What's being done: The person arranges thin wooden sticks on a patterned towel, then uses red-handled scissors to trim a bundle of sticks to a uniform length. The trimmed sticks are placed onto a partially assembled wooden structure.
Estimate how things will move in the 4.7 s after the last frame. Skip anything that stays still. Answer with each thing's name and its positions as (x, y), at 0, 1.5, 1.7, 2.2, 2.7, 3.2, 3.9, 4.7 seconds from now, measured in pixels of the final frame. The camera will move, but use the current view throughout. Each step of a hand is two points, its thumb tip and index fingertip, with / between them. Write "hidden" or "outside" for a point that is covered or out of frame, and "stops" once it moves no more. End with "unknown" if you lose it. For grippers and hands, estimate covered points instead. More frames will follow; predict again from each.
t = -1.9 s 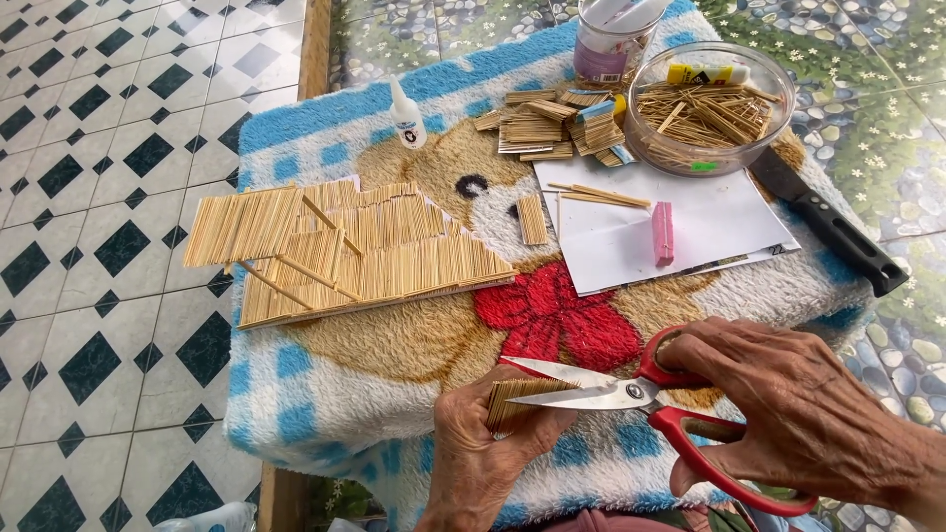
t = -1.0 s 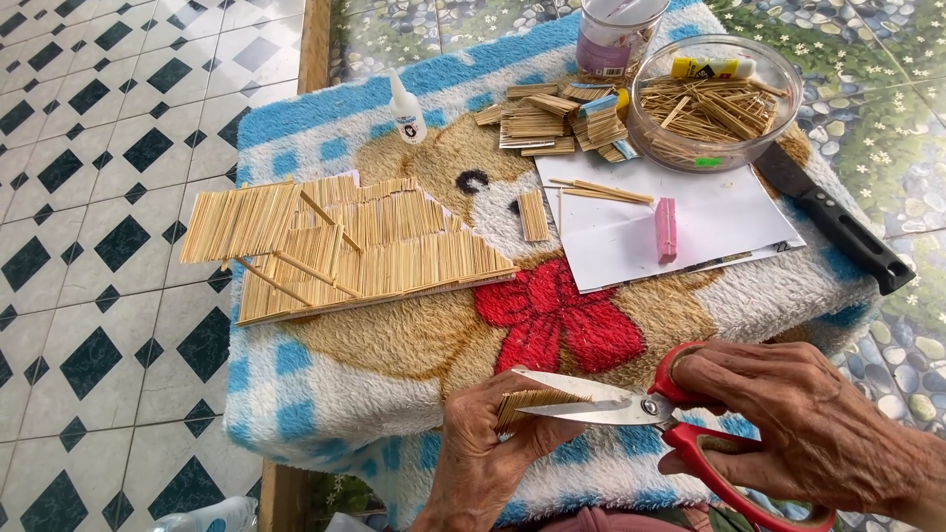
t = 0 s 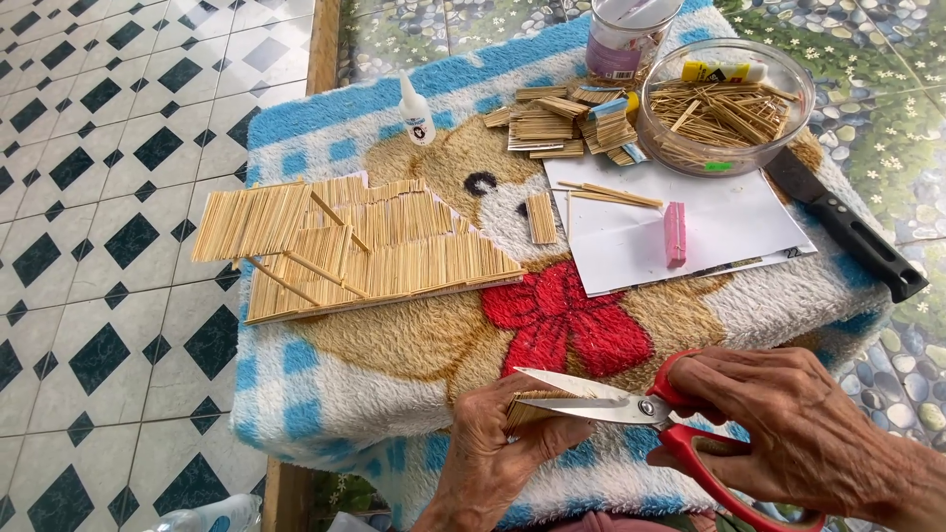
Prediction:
red-handled scissors: (667, 414) (643, 405) (646, 410) (667, 389) (656, 400) (660, 407) (655, 396) (641, 370)
left hand: (591, 422)/(589, 395) (596, 444)/(596, 401) (600, 450)/(605, 406) (595, 442)/(582, 425) (581, 414)/(576, 389) (586, 419)/(583, 387) (572, 408)/(564, 396) (573, 416)/(557, 402)
right hand: (648, 458)/(673, 416) (649, 499)/(657, 405) (645, 497)/(670, 416) (654, 465)/(678, 407) (654, 493)/(664, 391) (646, 483)/(691, 420) (639, 468)/(651, 440) (592, 438)/(604, 416)

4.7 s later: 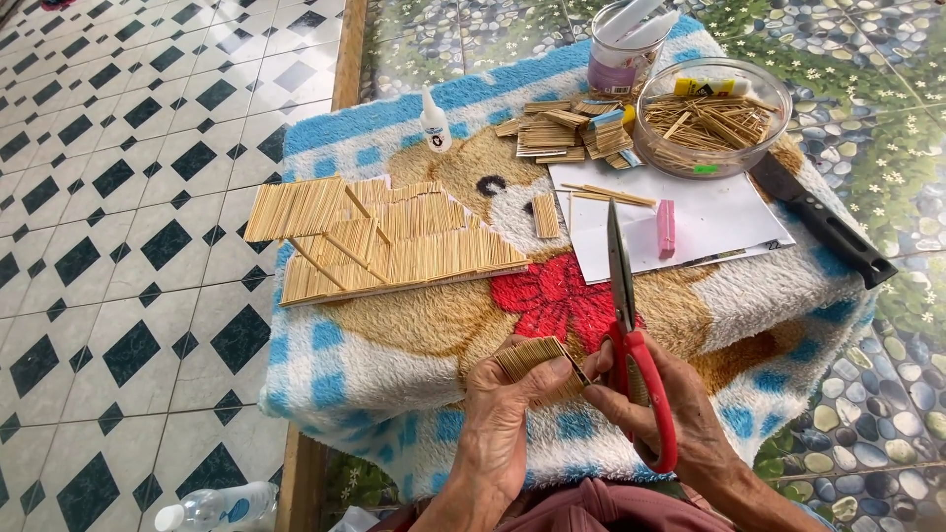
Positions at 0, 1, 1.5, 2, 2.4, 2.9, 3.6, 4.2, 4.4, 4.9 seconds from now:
red-handled scissors: (630, 334) (603, 350) (669, 353) (641, 367) (624, 375) (613, 382) (614, 394) stops
square panel of thin wooden sticks: (535, 359) (607, 432) (569, 394) (516, 388) (496, 388) (485, 386) (504, 393) stops
left hand: (568, 366)/(555, 357) (624, 437)/(630, 426) (587, 400)/(581, 386) (535, 387)/(531, 373) (525, 391)/(517, 374) (517, 381)/(517, 386) (541, 401)/(535, 396) (543, 407)/(544, 390) stops
right hand: (587, 393)/(598, 375) (594, 398)/(626, 390) (653, 413)/(681, 364) (631, 435)/(643, 376) (620, 441)/(627, 383) (607, 446)/(617, 388) (615, 463)/(619, 383) (606, 462)/(617, 388) (602, 446)/(620, 397) (604, 450)/(614, 384)

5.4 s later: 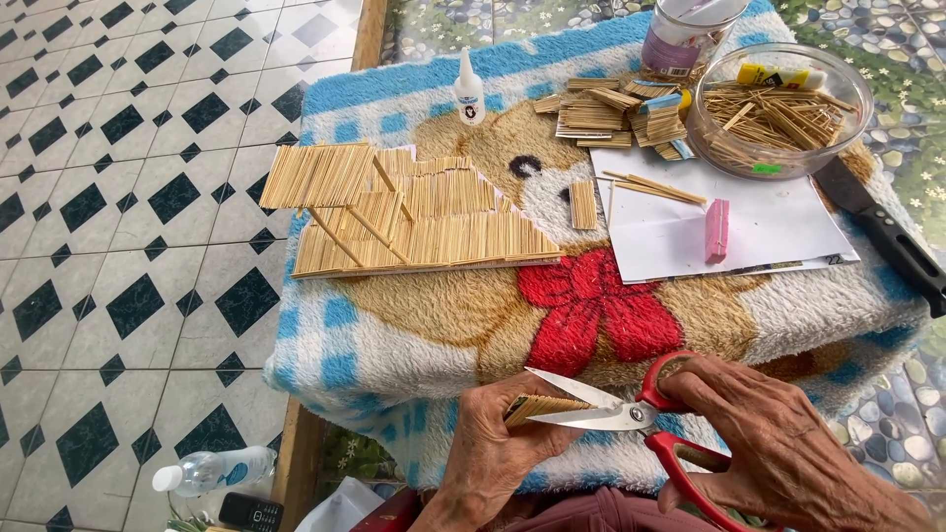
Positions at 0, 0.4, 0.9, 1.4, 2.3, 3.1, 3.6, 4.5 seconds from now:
square panel of thin wooden sticks: (541, 409) (551, 418) (555, 422) (548, 416) (558, 422) (541, 407) stops
left hand: (581, 425)/(584, 407) (596, 441)/(591, 417) (606, 441)/(597, 420) (585, 438)/(584, 408) (607, 442)/(604, 413) (590, 415)/(585, 401) (588, 419)/(578, 407) (595, 416)/(587, 403)
right hand: (651, 447)/(661, 407) (664, 443)/(680, 428) (668, 462)/(713, 444) (658, 434)/(660, 404) (652, 458)/(698, 441) (645, 468)/(671, 415) (652, 439)/(665, 411) (642, 479)/(658, 406)

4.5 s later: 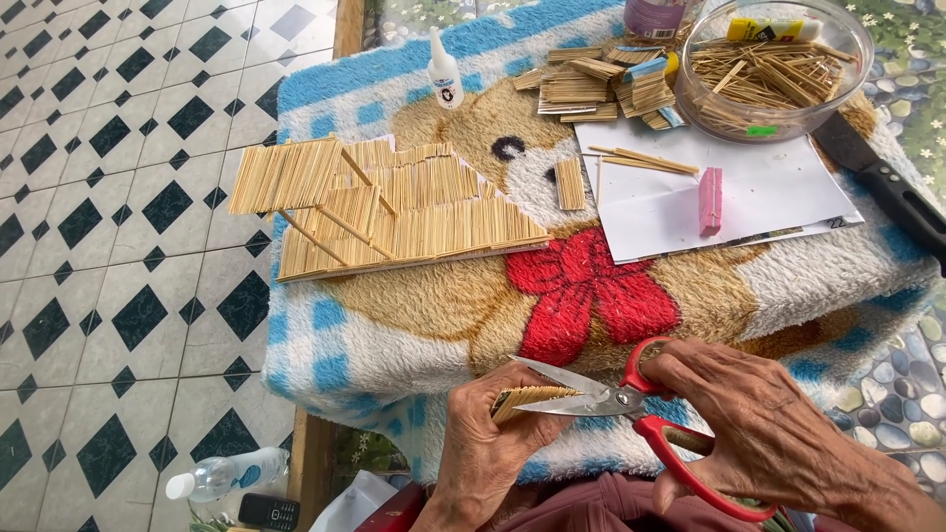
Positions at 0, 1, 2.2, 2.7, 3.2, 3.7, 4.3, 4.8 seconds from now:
red-handled scissors: (640, 405) (640, 400) (657, 418) (648, 416) (654, 424) (647, 420) stops
square panel of thin wooden sticks: (529, 400) (524, 397) (538, 410) (537, 412) (540, 416) (546, 415) (548, 411) (549, 422)
left hand: (580, 408)/(572, 394) (573, 405)/(563, 393) (594, 423)/(592, 405) (594, 429)/(589, 409) (597, 432)/(585, 425) (602, 438)/(598, 413) (605, 440)/(594, 414) (596, 437)/(597, 409)
right hand: (633, 469)/(649, 391) (630, 458)/(649, 391) (656, 438)/(690, 428) (648, 427)/(659, 406) (645, 441)/(679, 424) (646, 428)/(663, 422) (647, 426)/(669, 411) (651, 421)/(650, 376)

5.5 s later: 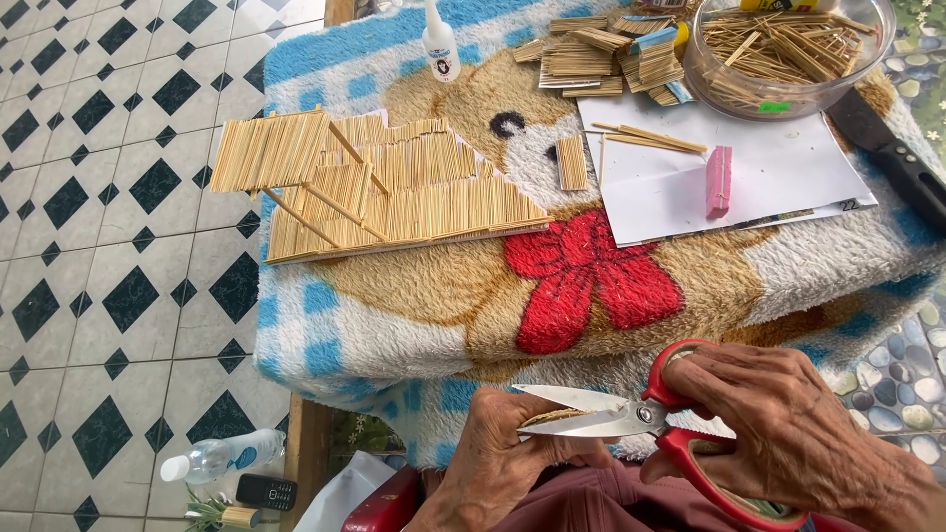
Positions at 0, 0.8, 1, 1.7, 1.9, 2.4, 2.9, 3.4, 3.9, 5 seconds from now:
red-handled scissors: (662, 418) (661, 400) (675, 279) (644, 224) (630, 217) stops
square panel of thin wooden sticks: (556, 421) (579, 434) (536, 392) (520, 376) (519, 378) (554, 408) (565, 406) (571, 361) (544, 368) (548, 367)
left hand: (605, 442)/(615, 422) (626, 457)/(634, 456) (567, 380)/(586, 380) (545, 371)/(563, 350) (545, 375)/(565, 349) (588, 419)/(601, 398) (546, 389)/(598, 391) (524, 399)/(574, 361) (531, 377)/(526, 374) (538, 378)/(538, 376)
right hand: (666, 424)/(686, 409) (636, 470)/(668, 413) (685, 324)/(698, 300) (642, 247)/(671, 217) (637, 249)/(658, 216) (549, 363)/(539, 347) (566, 367)/(569, 372) (608, 334)/(608, 341) (589, 361)/(587, 359) (576, 382)/(578, 392)

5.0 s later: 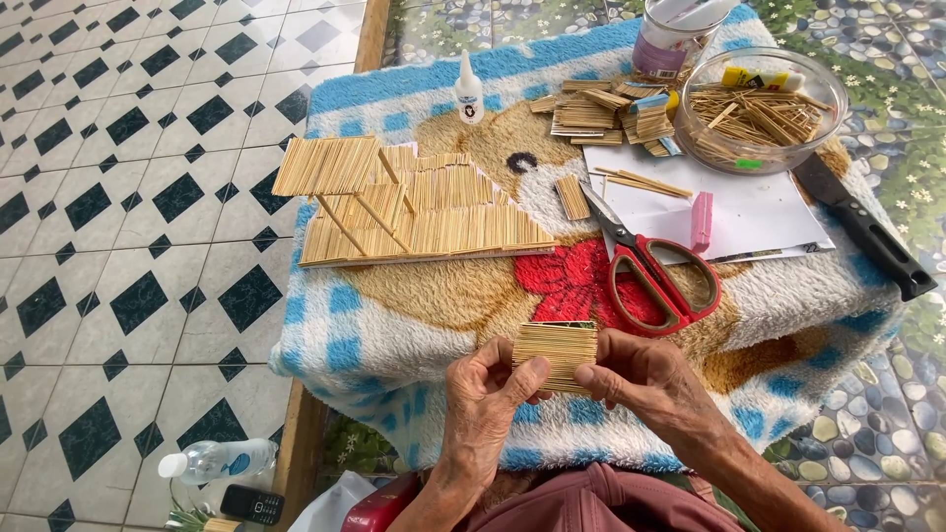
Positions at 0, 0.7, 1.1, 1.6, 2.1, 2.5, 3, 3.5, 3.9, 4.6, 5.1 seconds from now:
square panel of thin wooden sticks: (554, 356) (556, 347) (569, 384) (598, 387) (581, 388) (567, 374) (424, 307) (374, 251) (359, 247) (361, 247) (351, 250)
left hand: (546, 364)/(545, 365) (537, 357)/(534, 365) (549, 382)/(570, 381) (567, 384)/(580, 427) (552, 379)/(566, 378) (553, 370)/(539, 371) (395, 318)/(388, 307) (311, 259)/(316, 247) (311, 265)/(322, 250) (316, 270)/(332, 252) (309, 270)/(324, 252)
right hand: (578, 368)/(579, 381) (606, 361)/(594, 377) (606, 374)/(590, 340) (602, 391)/(599, 381) (585, 386)/(602, 394) (577, 389)/(588, 386) (455, 310)/(462, 313) (400, 249)/(406, 250) (388, 247)/(393, 244) (386, 245)/(391, 240) (380, 251)/(385, 248)

